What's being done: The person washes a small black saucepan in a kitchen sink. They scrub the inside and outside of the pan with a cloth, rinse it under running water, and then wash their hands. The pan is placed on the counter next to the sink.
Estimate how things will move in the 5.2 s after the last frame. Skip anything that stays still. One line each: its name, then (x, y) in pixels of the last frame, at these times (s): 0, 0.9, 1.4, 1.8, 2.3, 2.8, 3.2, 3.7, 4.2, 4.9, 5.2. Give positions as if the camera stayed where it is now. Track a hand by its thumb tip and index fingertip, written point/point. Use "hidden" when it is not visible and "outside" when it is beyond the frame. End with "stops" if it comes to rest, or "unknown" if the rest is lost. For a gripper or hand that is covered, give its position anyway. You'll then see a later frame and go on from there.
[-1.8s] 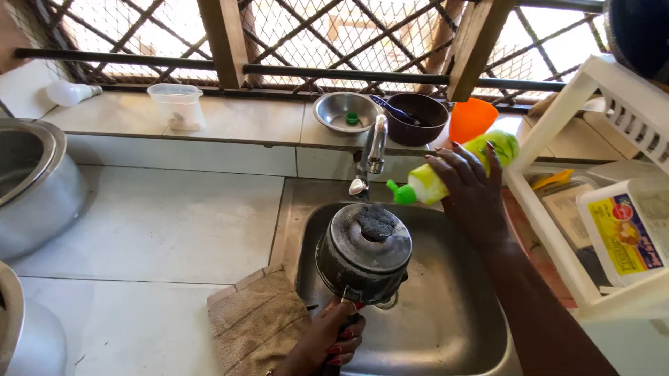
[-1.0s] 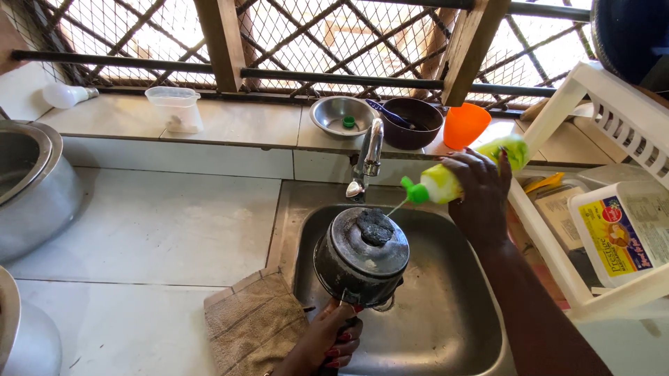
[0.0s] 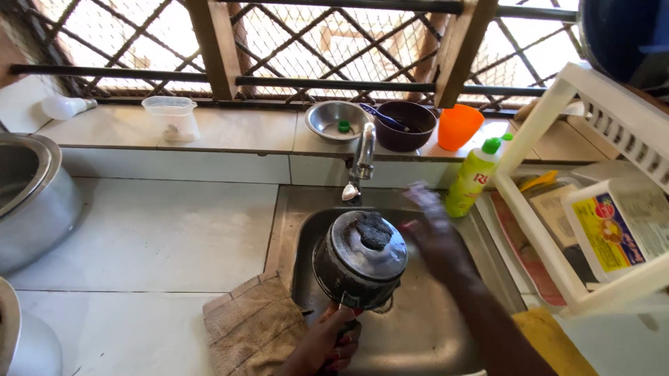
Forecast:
small black saucepan: (360, 260) (355, 257) (355, 262) (349, 267) (342, 257) (346, 255) (343, 263) (351, 270) (355, 272) (370, 266) (364, 266)
left hand: (356, 312)/(355, 312) (353, 316)/(351, 315) (355, 312)/(348, 315) (352, 316)/(346, 317) (349, 329)/(351, 293) (343, 307)/(335, 318) (313, 281)/(350, 316) (327, 288)/(349, 334) (341, 293)/(356, 330) (386, 331)/(331, 293) (377, 338)/(318, 297)
right hand: (410, 221)/(408, 194) (348, 312)/(351, 241) (356, 285)/(348, 235) (363, 259)/(364, 220) (342, 325)/(342, 249) (334, 310)/(332, 239) (363, 323)/(369, 264) (365, 280)/(331, 249) (352, 327)/(325, 266) (421, 274)/(370, 311) (395, 281)/(361, 305)

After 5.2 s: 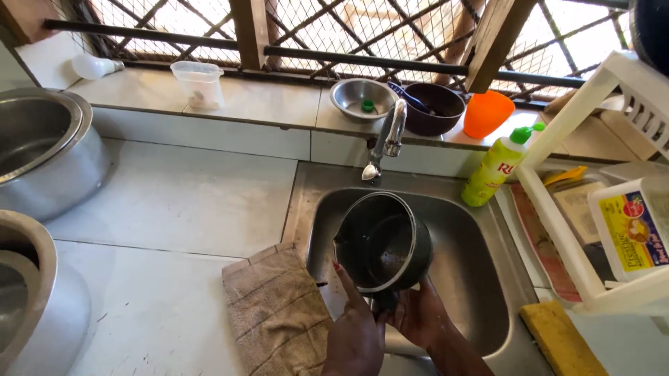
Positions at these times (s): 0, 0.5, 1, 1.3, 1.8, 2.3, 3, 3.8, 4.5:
small black saucepan: (383, 243) (339, 235) (251, 259) (269, 258) (272, 241) stops
left hand: (390, 312)/(336, 268) (259, 284)/(276, 255) (260, 163)/(215, 195) (263, 225)/(310, 189) (268, 213)/(276, 193) (267, 219)/(282, 197) (273, 212)/(285, 191) (280, 209)/(289, 189) (285, 213)/(281, 200)
right hand: (411, 261)/(375, 281) (465, 258)/(467, 252) (219, 314)/(228, 285) (227, 293)/(225, 290) (232, 282)/(226, 267) (256, 333)/(242, 280) (276, 300)/(260, 277) (274, 297)/(259, 279) (246, 264)/(268, 277)

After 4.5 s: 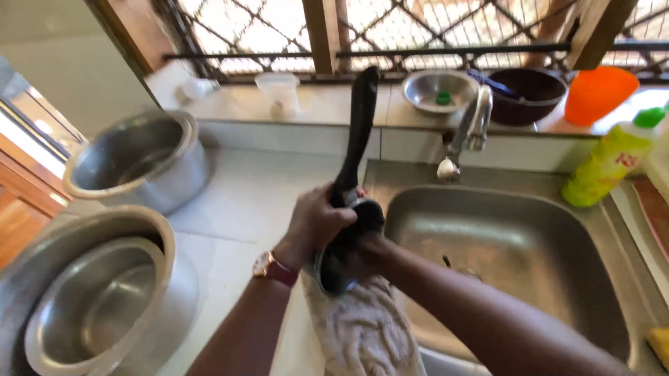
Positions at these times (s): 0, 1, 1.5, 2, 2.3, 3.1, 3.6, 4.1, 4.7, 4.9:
small black saucepan: (347, 242) (351, 249) (350, 252) (345, 247) (347, 244) (349, 237) (347, 233) (345, 246) (316, 252) (328, 246)
left hand: (358, 212)/(353, 199) (360, 221)/(358, 204) (360, 219)/(356, 203) (346, 219)/(347, 197) (342, 221)/(351, 196) (345, 210)/(350, 194) (338, 211)/(348, 187) (342, 192)/(345, 188) (277, 252)/(269, 215) (337, 224)/(320, 195)
right hand: (320, 260)/(341, 275) (310, 249)/(310, 261) (333, 262)/(321, 250) (379, 231)/(364, 227) (344, 296)/(328, 279) (336, 298)/(337, 262) (325, 303)/(329, 269) (358, 224)/(306, 232) (301, 265)/(314, 279) (306, 289)/(312, 297)

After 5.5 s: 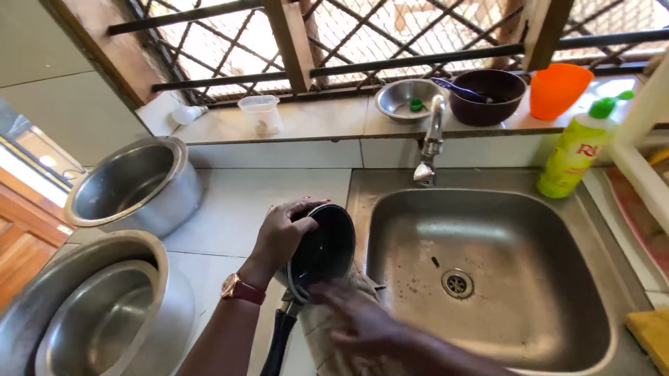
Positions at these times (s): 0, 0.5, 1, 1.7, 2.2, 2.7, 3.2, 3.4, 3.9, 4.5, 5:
left hand: (314, 225)/(330, 204) (313, 215)/(328, 200) (326, 212)/(341, 201) (332, 210)/(344, 198) (329, 214)/(341, 203) (329, 215)/(344, 201) (311, 220)/(329, 203) (330, 222)/(340, 203) (323, 223)/(334, 203) stops
right hand: (329, 332)/(311, 290) (317, 332)/(320, 267) (315, 328)/(313, 281) (321, 333)/(325, 278) (334, 298)/(333, 243) (325, 306)/(331, 261) (308, 267)/(306, 274) (299, 269)/(318, 274) (299, 269)/(291, 274) (306, 274)/(297, 275) (309, 287)/(300, 284)

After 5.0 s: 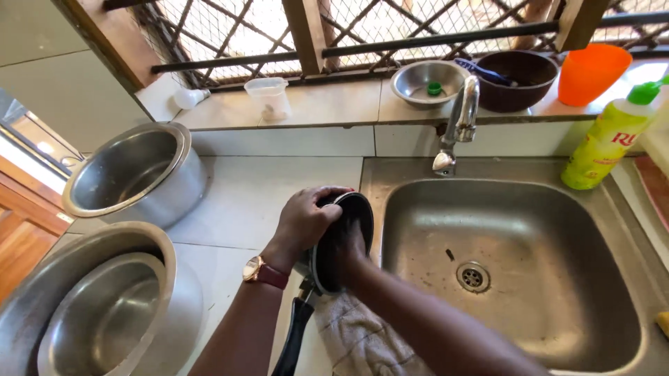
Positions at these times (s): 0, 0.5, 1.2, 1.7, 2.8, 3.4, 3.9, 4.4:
small black saucepan: (339, 240) (344, 238) (343, 235) (344, 234) (343, 235) (345, 242) (400, 213) (407, 228)
left hand: (341, 209)/(351, 190) (345, 210)/(358, 189) (345, 205)/(356, 187) (345, 205)/(355, 187) (351, 191)/(353, 189) (335, 203)/(327, 182) (338, 193)/(384, 189) (394, 232)/(389, 222)
right hand: (320, 272)/(311, 269) (313, 272)/(306, 271) (327, 262)/(345, 272) (317, 258)/(332, 272) (333, 311)/(325, 271) (344, 173)/(310, 193) (359, 241)/(374, 242) (443, 275)/(431, 265)

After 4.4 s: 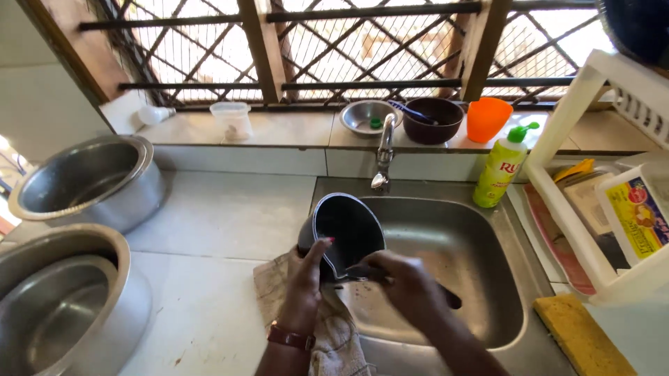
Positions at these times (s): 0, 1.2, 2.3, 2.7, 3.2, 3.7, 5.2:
small black saucepan: (342, 236) (379, 248) (380, 247) (381, 240) (386, 263) (376, 258) (384, 241)
left hand: (330, 239)/(328, 232) (361, 249)/(363, 250) (366, 247)/(362, 251) (351, 247)/(355, 247) (340, 236)/(353, 237) (348, 237)/(343, 230) (356, 245)/(357, 232)
right hand: (371, 277)/(361, 268) (380, 199)/(400, 190) (369, 261)/(376, 266) (431, 294)/(446, 283) (429, 311)/(444, 301) (408, 298)/(422, 301) (416, 311)/(408, 312)

